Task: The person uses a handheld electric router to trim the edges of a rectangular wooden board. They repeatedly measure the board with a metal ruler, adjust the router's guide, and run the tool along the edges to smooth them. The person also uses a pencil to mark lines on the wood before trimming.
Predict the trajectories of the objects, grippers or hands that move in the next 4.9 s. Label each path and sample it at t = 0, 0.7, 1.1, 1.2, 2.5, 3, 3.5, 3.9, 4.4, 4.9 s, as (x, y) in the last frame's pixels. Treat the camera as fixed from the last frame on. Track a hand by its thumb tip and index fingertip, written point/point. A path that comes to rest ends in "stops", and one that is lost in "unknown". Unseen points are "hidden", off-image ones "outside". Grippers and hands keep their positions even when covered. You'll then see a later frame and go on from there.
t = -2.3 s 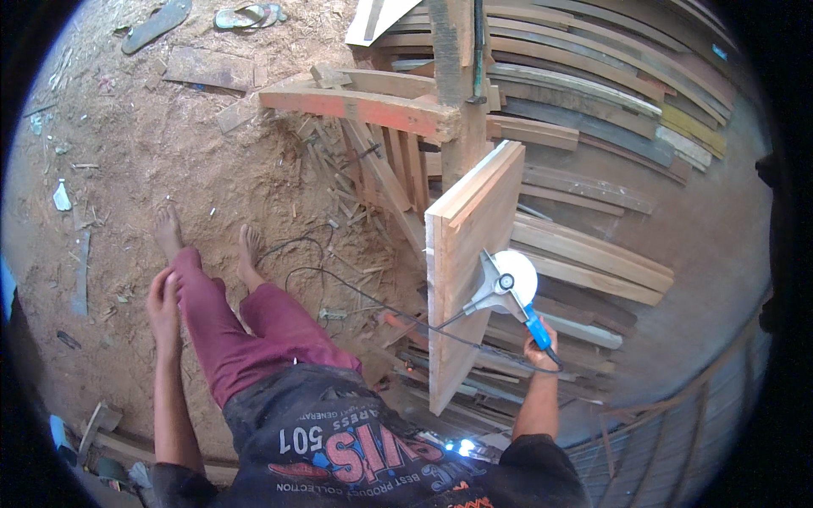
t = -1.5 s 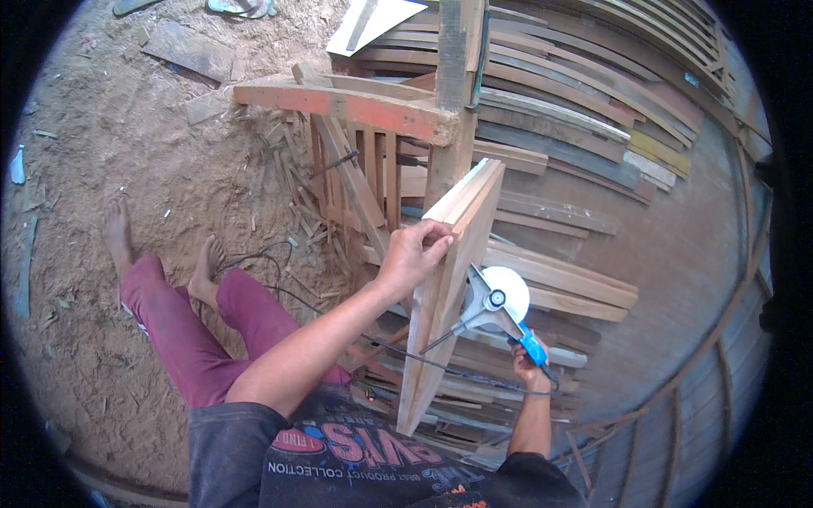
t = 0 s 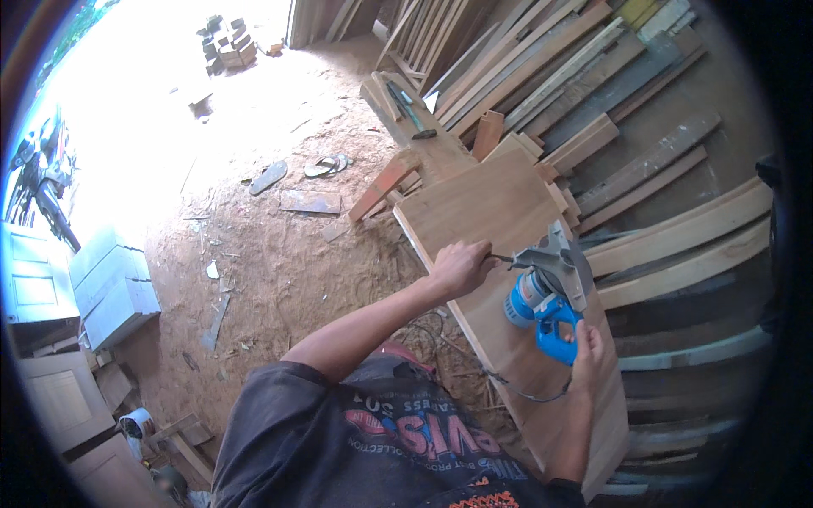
blue and silver electric router: (544, 292) (547, 287) (536, 284) (529, 284) (508, 284) (510, 283) (515, 283) (531, 295) (540, 293) (530, 298)
metal try square ruler: hidden (592, 284) (598, 286) (590, 274) (575, 277) (571, 274) (571, 277) (573, 269) (575, 259) (580, 266)
left hand: (497, 263)/(481, 260) (523, 337)/(514, 306) (499, 335)/(494, 309) (489, 333)/(488, 306) (469, 338)/(467, 306) (470, 339)/(465, 307) (475, 337)/(470, 306) (497, 343)/(496, 313) (511, 345)/(510, 308) (510, 341)/(495, 312)
right hand: (579, 325)/(573, 329) (488, 337)/(503, 323) (564, 294)/(546, 295) (550, 260)/(533, 268) (518, 262)/(508, 258) (520, 263)/(510, 258) (528, 264)/(517, 260) (547, 281)/(536, 276) (559, 282)/(547, 277) (559, 287)/(548, 279)

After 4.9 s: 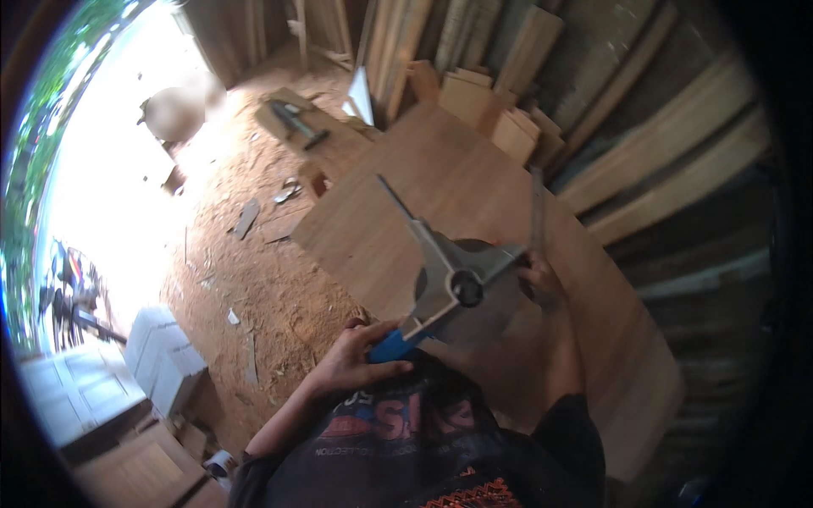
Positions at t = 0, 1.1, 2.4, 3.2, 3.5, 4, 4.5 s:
blue and silver electric router: (455, 295) (439, 291) (436, 284) (443, 281) (447, 282) (457, 284) (468, 275)
left hand: (407, 366)/(403, 326) (446, 268)/(453, 261) (440, 265)/(446, 264) (446, 258)/(452, 258) (411, 237)/(415, 231) (473, 322)/(490, 257) (467, 317)/(490, 260)
right hand: (511, 260)/(500, 250) (468, 319)/(459, 305) (430, 323)/(411, 308) (435, 319)/(416, 301) (442, 330)/(434, 319) (515, 227)/(514, 222) (509, 206)/(509, 201)

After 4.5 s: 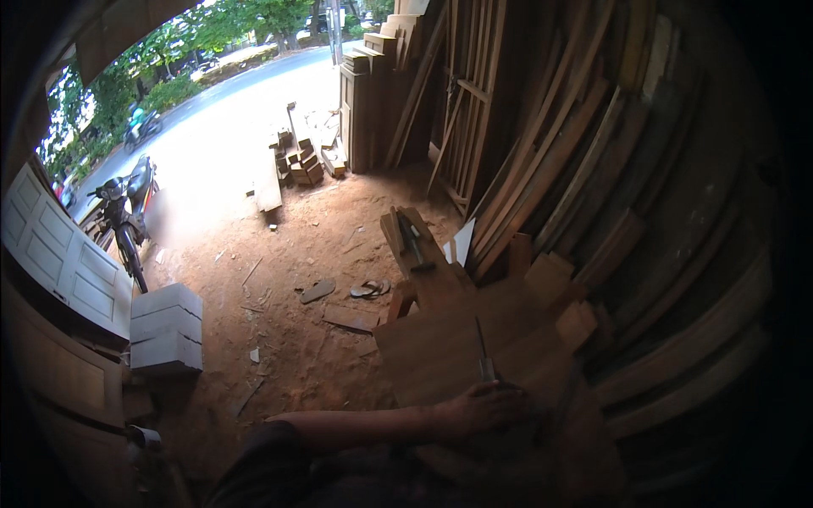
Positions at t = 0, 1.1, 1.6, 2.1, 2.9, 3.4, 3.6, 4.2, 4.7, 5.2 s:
blue and silver electric router: (498, 419) (493, 427) (475, 427) stops
metal try square ruler: (565, 402) (565, 402) (620, 384) (694, 345) (342, 359) (344, 360) (345, 363) (344, 364) (345, 364) (363, 348)
left hand: (485, 448)/(524, 409) (482, 445)/(523, 420) (418, 355)/(405, 325) (395, 369)/(397, 347) (320, 385)/(330, 374) (319, 376)/(327, 368) (318, 377)/(326, 371) (317, 376)/(326, 370) (317, 373)/(326, 367) (327, 355)/(334, 351)
right hand: (551, 378)/(552, 375) (546, 405)/(546, 399) (564, 419)/(577, 419) (673, 355)/(684, 350) (398, 343)/(398, 346) (395, 349)/(395, 351) (395, 351)/(395, 352) (392, 348)/(391, 350) (393, 350)/(392, 351) (398, 316)/(402, 307)

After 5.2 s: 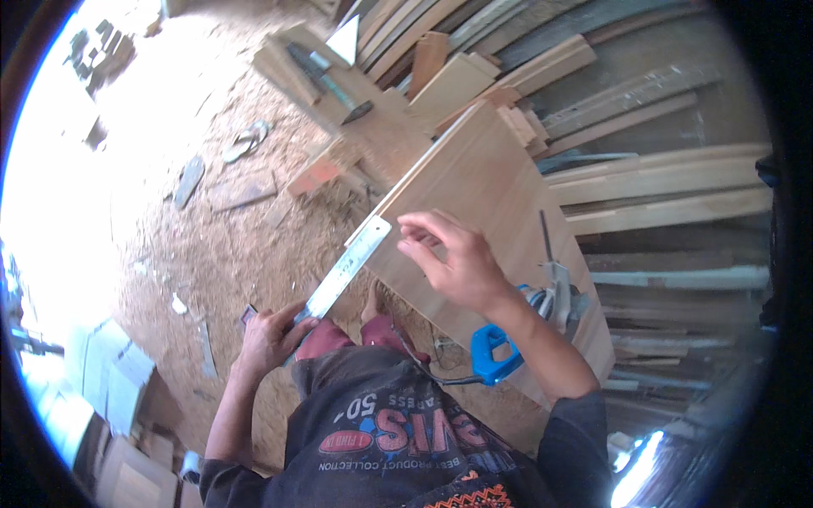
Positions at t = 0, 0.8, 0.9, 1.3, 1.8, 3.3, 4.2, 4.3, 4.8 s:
metal try square ruler: (340, 276) (501, 206) stops
large rectangular wooden board: (514, 260) (514, 260) (514, 260) (514, 260) (514, 260) (552, 324) (521, 296) stops
left hand: (316, 323)/(307, 302) (525, 189)/(536, 163) (574, 236)/(582, 212) (577, 261)/(579, 244) (581, 269)/(586, 247) (447, 290)/(445, 295) (345, 363)/(348, 355) (297, 338)/(301, 332) (391, 213)/(397, 199)
right hand: (411, 244)/(408, 226) (452, 344)/(441, 337) (446, 326)/(418, 314) (465, 313)/(424, 294) (435, 331)/(420, 322) (529, 367)/(524, 366) (455, 364)/(447, 356) (449, 352)/(428, 343) (480, 326)/(473, 319)

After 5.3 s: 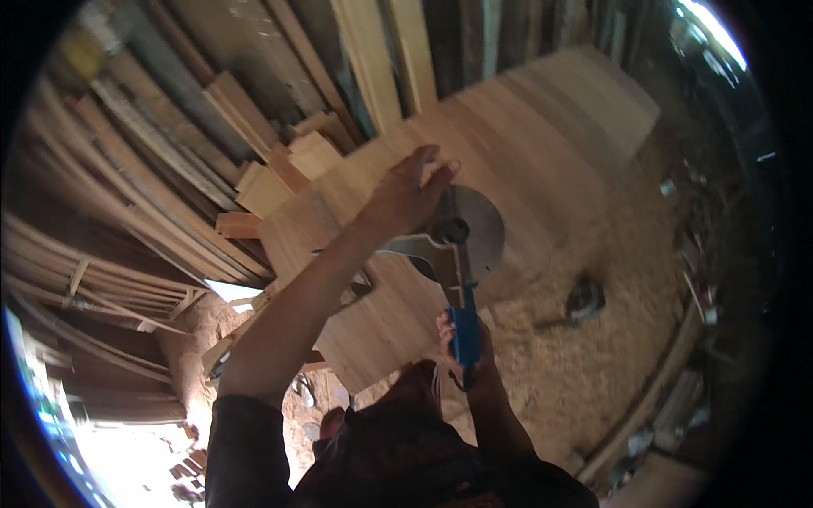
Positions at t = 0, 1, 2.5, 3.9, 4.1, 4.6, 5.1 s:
blue and silver electric router: (455, 248) (270, 439) (335, 412) (371, 481) (380, 500) (380, 497) (375, 484)
left hand: (451, 165)/(429, 150) (321, 306)/(367, 346) (350, 280)/(349, 247) (345, 271)/(346, 241) (338, 262)/(340, 233) (336, 349)/(328, 338) (324, 361)/(318, 359)
right hand: (473, 313)/(449, 314) (366, 495)/(356, 471) (314, 420)/(316, 425) (351, 493)/(362, 491) (370, 504)/(373, 502) (368, 501)/(363, 503) (364, 488)/(360, 491)

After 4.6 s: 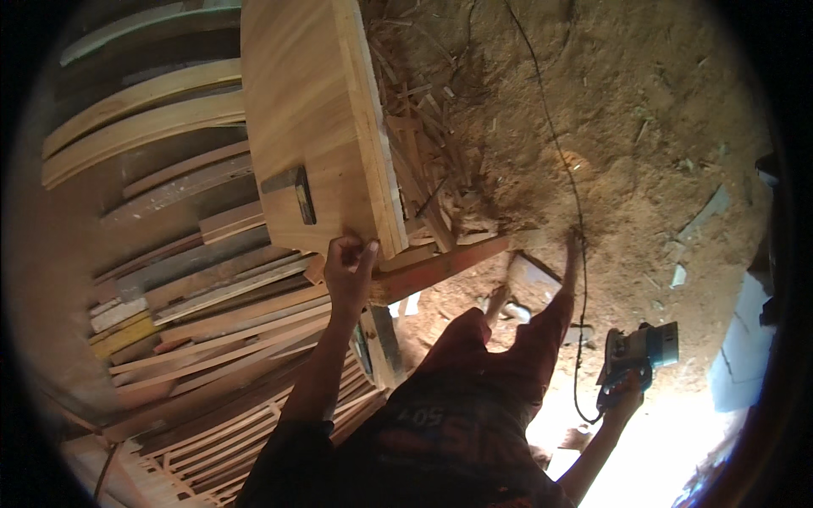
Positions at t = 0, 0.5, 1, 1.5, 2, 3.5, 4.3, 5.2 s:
blue and silver electric router: (635, 356) (623, 342) (637, 358) (683, 204) outside (259, 28) (226, 32) (351, 118)
metal try square ruler: (285, 180) (285, 180) (285, 180) (285, 180) (285, 180) (435, 293) (491, 159) (420, 165)
left hand: (371, 245)/(359, 244) (372, 266)/(372, 270) (365, 242)/(383, 259) (425, 238)/(430, 245) (422, 248)/(422, 252) (540, 319)/(529, 301) (552, 225)/(545, 204) (473, 213)/(465, 196)
right hand: (632, 371)/(629, 378) (622, 357)/(620, 364) (633, 369)/(628, 378) (672, 291)/(684, 272) outside outside (163, 1)/outside (358, 209)/(354, 220)

